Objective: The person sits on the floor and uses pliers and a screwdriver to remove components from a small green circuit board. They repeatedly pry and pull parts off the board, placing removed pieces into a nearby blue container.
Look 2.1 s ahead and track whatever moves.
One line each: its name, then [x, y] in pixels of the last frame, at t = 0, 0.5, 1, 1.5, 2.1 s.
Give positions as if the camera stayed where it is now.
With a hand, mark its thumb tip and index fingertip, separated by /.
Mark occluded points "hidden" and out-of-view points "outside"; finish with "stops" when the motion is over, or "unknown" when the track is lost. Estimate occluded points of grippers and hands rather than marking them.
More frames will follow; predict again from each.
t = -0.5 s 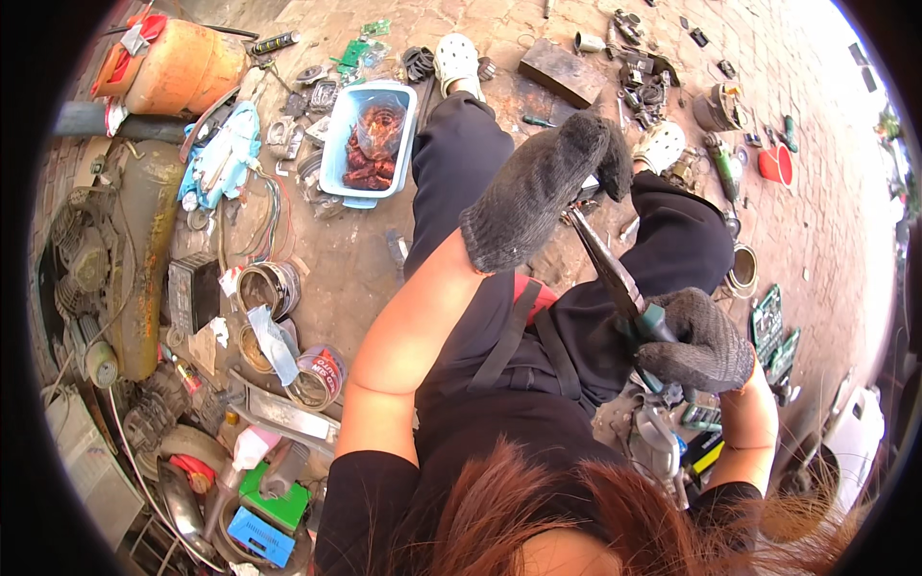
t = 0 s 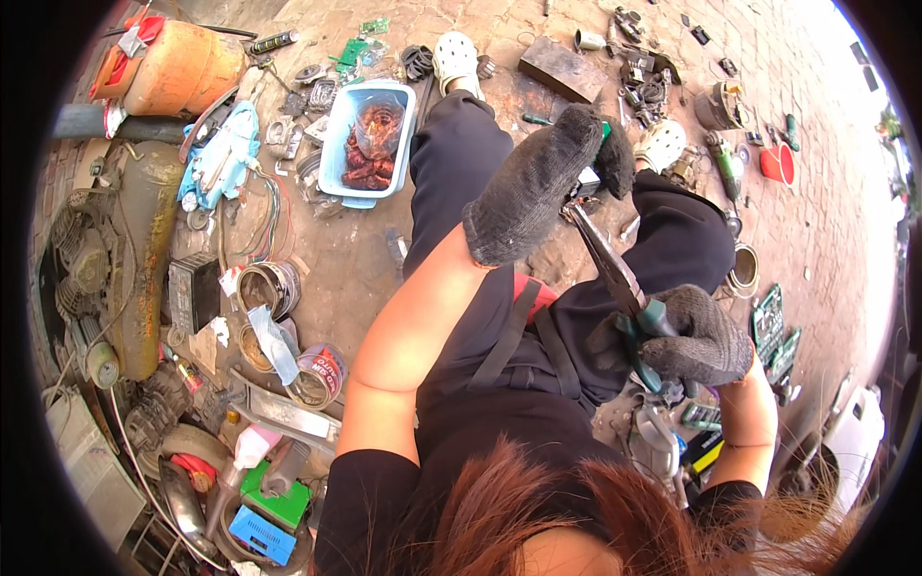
small green circuit board: [592, 168] [597, 153] [597, 151] [573, 146] [555, 145]
green-handled long-nose pliers: [632, 298] [634, 290] [637, 276] [625, 261] [631, 293]
left hand: [579, 99]/[625, 183] [578, 84]/[631, 173] [592, 86]/[624, 162] [547, 80]/[598, 138] [522, 78]/[589, 141]
right hand: [644, 357]/[635, 352] [654, 350]/[626, 328] [649, 316]/[636, 321] [620, 295]/[626, 281] [619, 342]/[625, 334]

